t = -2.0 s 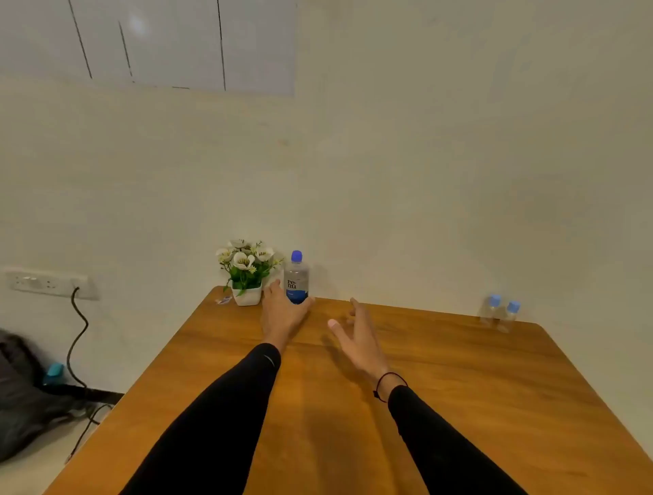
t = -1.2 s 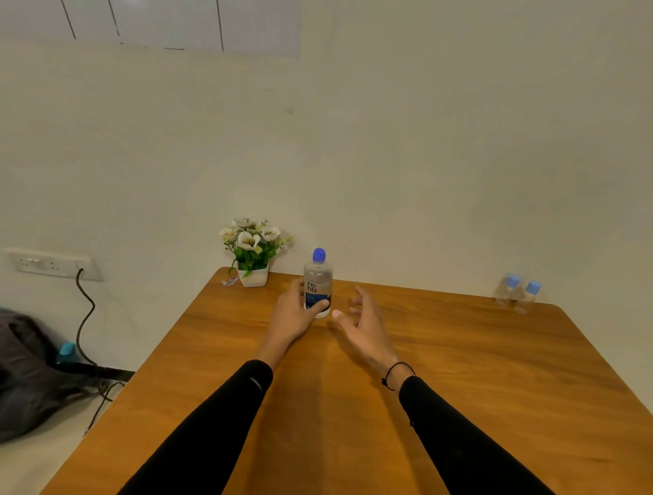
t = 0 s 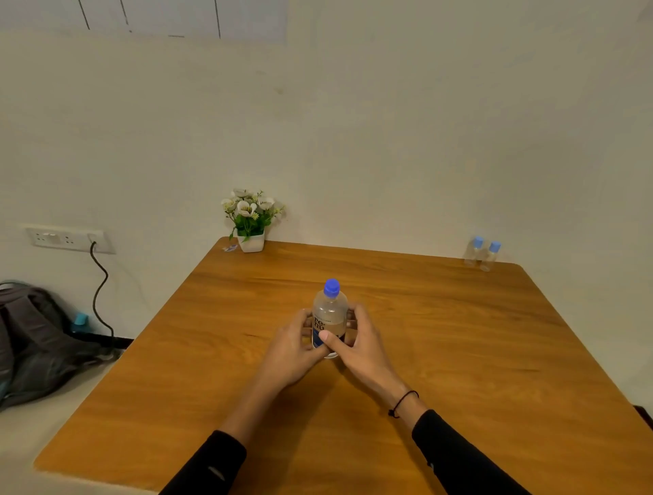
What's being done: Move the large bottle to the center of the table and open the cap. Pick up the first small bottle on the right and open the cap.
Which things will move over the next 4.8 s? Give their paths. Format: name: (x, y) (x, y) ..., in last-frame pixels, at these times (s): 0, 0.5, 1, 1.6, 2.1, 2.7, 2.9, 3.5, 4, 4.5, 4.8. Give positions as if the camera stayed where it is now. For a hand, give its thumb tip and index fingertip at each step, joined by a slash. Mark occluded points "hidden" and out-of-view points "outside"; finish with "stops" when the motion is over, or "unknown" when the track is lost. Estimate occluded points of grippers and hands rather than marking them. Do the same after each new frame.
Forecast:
large clear bottle with blue label: (330, 322) (333, 340) (332, 340) (326, 337) (332, 339) stops
dark blue bottle cap: (332, 288) (335, 303) (335, 301) (369, 292) (385, 337) (384, 351) stops
small clear bottle: (489, 260) (489, 260) (489, 260) (489, 260) (489, 260) (489, 260) (489, 260) (489, 260) (489, 260) (492, 257) (486, 274)
left hand: (333, 343)/(322, 311) (341, 361)/(323, 329) (341, 362)/(321, 326) (335, 361)/(314, 324) (340, 363)/(322, 327) (338, 370)/(305, 333) (349, 386)/(334, 380) (459, 335)/(451, 329) (482, 343)/(457, 300) (481, 340)/(460, 298) (483, 341)/(455, 297)
right hand: (320, 331)/(336, 305) (330, 326)/(351, 285) (326, 307)/(325, 297) (369, 299)/(368, 289) (383, 342)/(391, 323) (383, 361)/(395, 332) (388, 364)/(405, 334) (464, 326)/(478, 311) (494, 268)/(517, 258) (492, 260)/(501, 254) (490, 275)/(497, 273)

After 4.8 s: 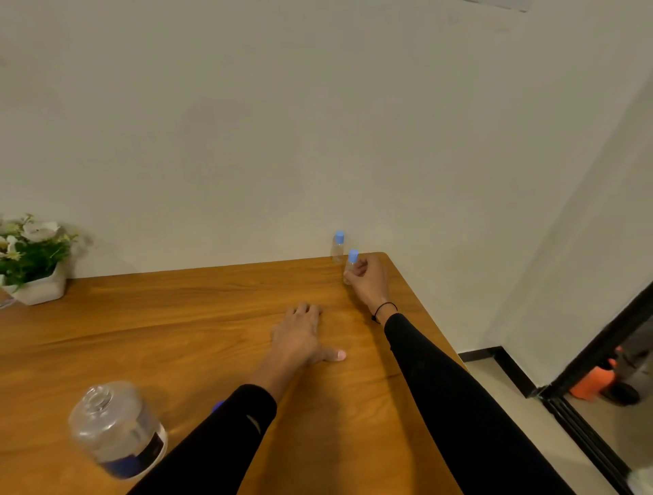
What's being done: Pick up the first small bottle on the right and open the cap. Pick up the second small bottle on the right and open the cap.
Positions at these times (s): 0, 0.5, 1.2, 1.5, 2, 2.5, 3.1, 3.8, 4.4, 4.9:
small clear bottle: (349, 272) (325, 363) (274, 445) (268, 446) (269, 453) (266, 456) (266, 450) (274, 424) (277, 419) (277, 419)
light blue small cap: (353, 256) (326, 344) (272, 429) (263, 428) (264, 431) (269, 440) (270, 423) (320, 377) (322, 398) (323, 397)
left hand: (346, 355)/(319, 307) (331, 361)/(326, 340) (272, 447)/(275, 431) (273, 449)/(274, 443) (267, 452)/(267, 458) (277, 450)/(280, 442) (273, 444)/(277, 447) (282, 426)/(285, 396) (286, 405)/(266, 352) (321, 274)/(315, 269)
right hand: (350, 275)/(357, 271) (318, 371)/(331, 362) (242, 440)/(267, 432) (251, 451)/(263, 453) (228, 462)/(257, 418) (278, 440)/(249, 462) (264, 440)/(253, 432) (317, 387)/(309, 368) (321, 397)/(328, 344) (333, 274)/(351, 258)

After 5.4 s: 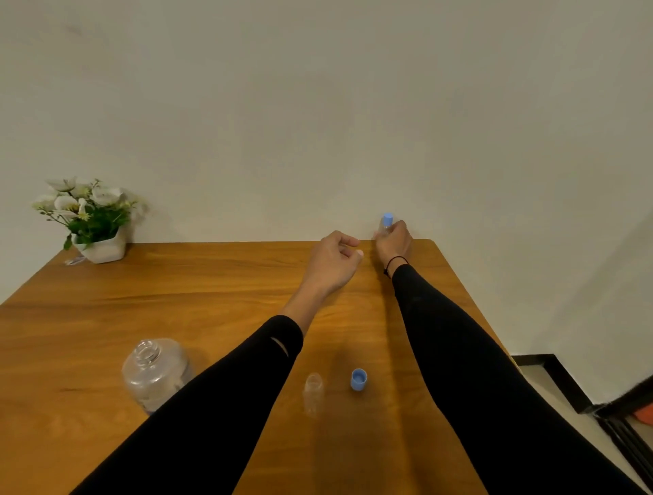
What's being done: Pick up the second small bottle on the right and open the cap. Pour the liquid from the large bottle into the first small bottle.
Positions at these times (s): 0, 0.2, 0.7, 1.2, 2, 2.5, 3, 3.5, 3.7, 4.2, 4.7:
small clear bottle: (384, 234) (375, 243) (350, 288) (325, 318) (312, 335) (308, 333) (281, 347) (278, 359) (265, 371) (176, 409) (95, 409)
light blue small cap: (387, 220) (378, 229) (353, 262) (337, 299) (320, 326) (313, 318) (340, 340) (339, 343) stops
left hand: (359, 248)/(355, 242) (353, 250)/(347, 240) (359, 284)/(357, 272) (341, 319)/(344, 305) (325, 334)/(329, 321) (308, 340)/(318, 312) (286, 358)/(295, 334) (285, 369)/(289, 347) (272, 383)/(272, 359) (182, 428)/(186, 405) (99, 425)/(105, 387)
right hand: (379, 230)/(390, 230) (370, 242)/(378, 244) (347, 297)/(362, 269) (329, 308)/(329, 309) (342, 323)/(304, 341) (309, 320)/(285, 322) (329, 345)/(339, 346) (336, 352)/(339, 321) (340, 332)/(348, 294) (253, 337)/(253, 304) (105, 451)/(164, 346)

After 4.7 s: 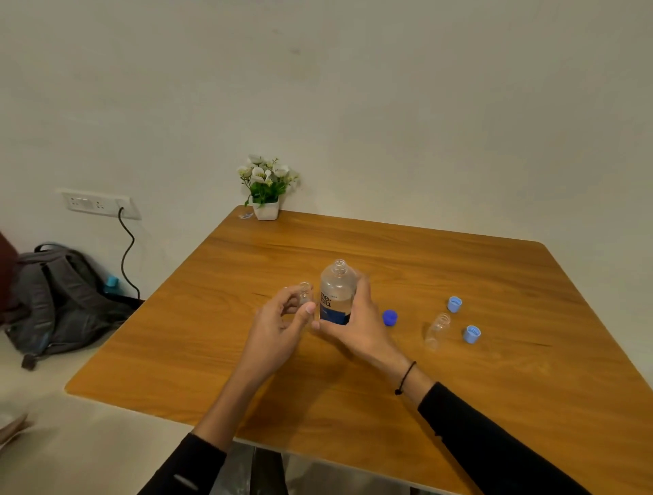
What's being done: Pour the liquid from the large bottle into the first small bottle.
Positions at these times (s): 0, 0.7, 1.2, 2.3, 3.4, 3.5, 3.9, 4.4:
large clear bottle with blue label: (338, 295) (348, 274) (358, 278) (371, 272) (377, 271) stops
small clear bottle: (303, 297) (305, 268) (318, 272) (324, 278) (328, 281) stops
left hand: (312, 303)/(311, 284) (309, 275)/(308, 254) (322, 278)/(324, 256) (326, 281)/(328, 259) (329, 282)/(330, 260) stops
right hand: (309, 322)/(341, 270) (335, 299)/(340, 252) (347, 303)/(348, 251) (369, 300)/(357, 247) (377, 299)/(361, 242) (377, 298)/(361, 240) stops

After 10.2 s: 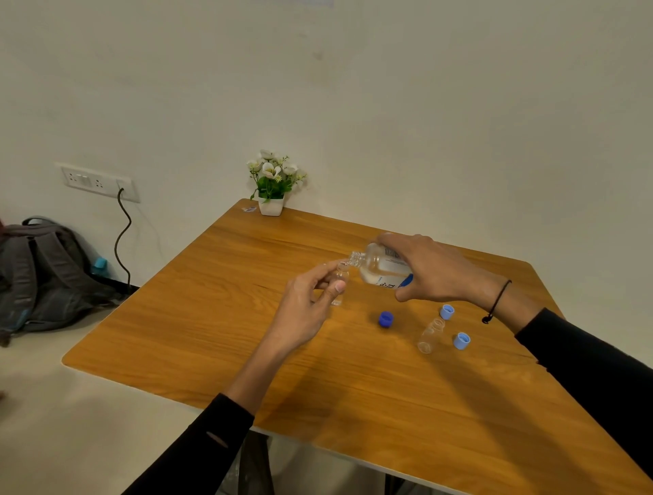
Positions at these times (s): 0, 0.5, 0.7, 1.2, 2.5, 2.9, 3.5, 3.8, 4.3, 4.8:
large clear bottle with blue label: (388, 267) (388, 268) (388, 268) (389, 267) (390, 266) (388, 267) (382, 273) (379, 275) (360, 276) (354, 280)
small clear bottle: (340, 283) (339, 283) (339, 283) (339, 283) (340, 283) (339, 281) (338, 275) (335, 262) (324, 268) (318, 282)
left hand: (342, 281)/(342, 258) (342, 280)/(342, 260) (342, 280)/(342, 261) (342, 280)/(343, 259) (342, 280)/(345, 258) (342, 277)/(345, 255) (342, 269)/(344, 248) (338, 260)/(338, 238) (328, 268)/(327, 248) (322, 280)/(322, 262)
right hand: (392, 294)/(374, 241) (391, 293)/(374, 240) (393, 293)/(375, 240) (393, 294)/(376, 240) (393, 294)/(376, 236) (390, 296)/(375, 243) (377, 301)/(373, 250) (363, 298)/(379, 255) (337, 290)/(364, 255) (330, 293)/(359, 264)

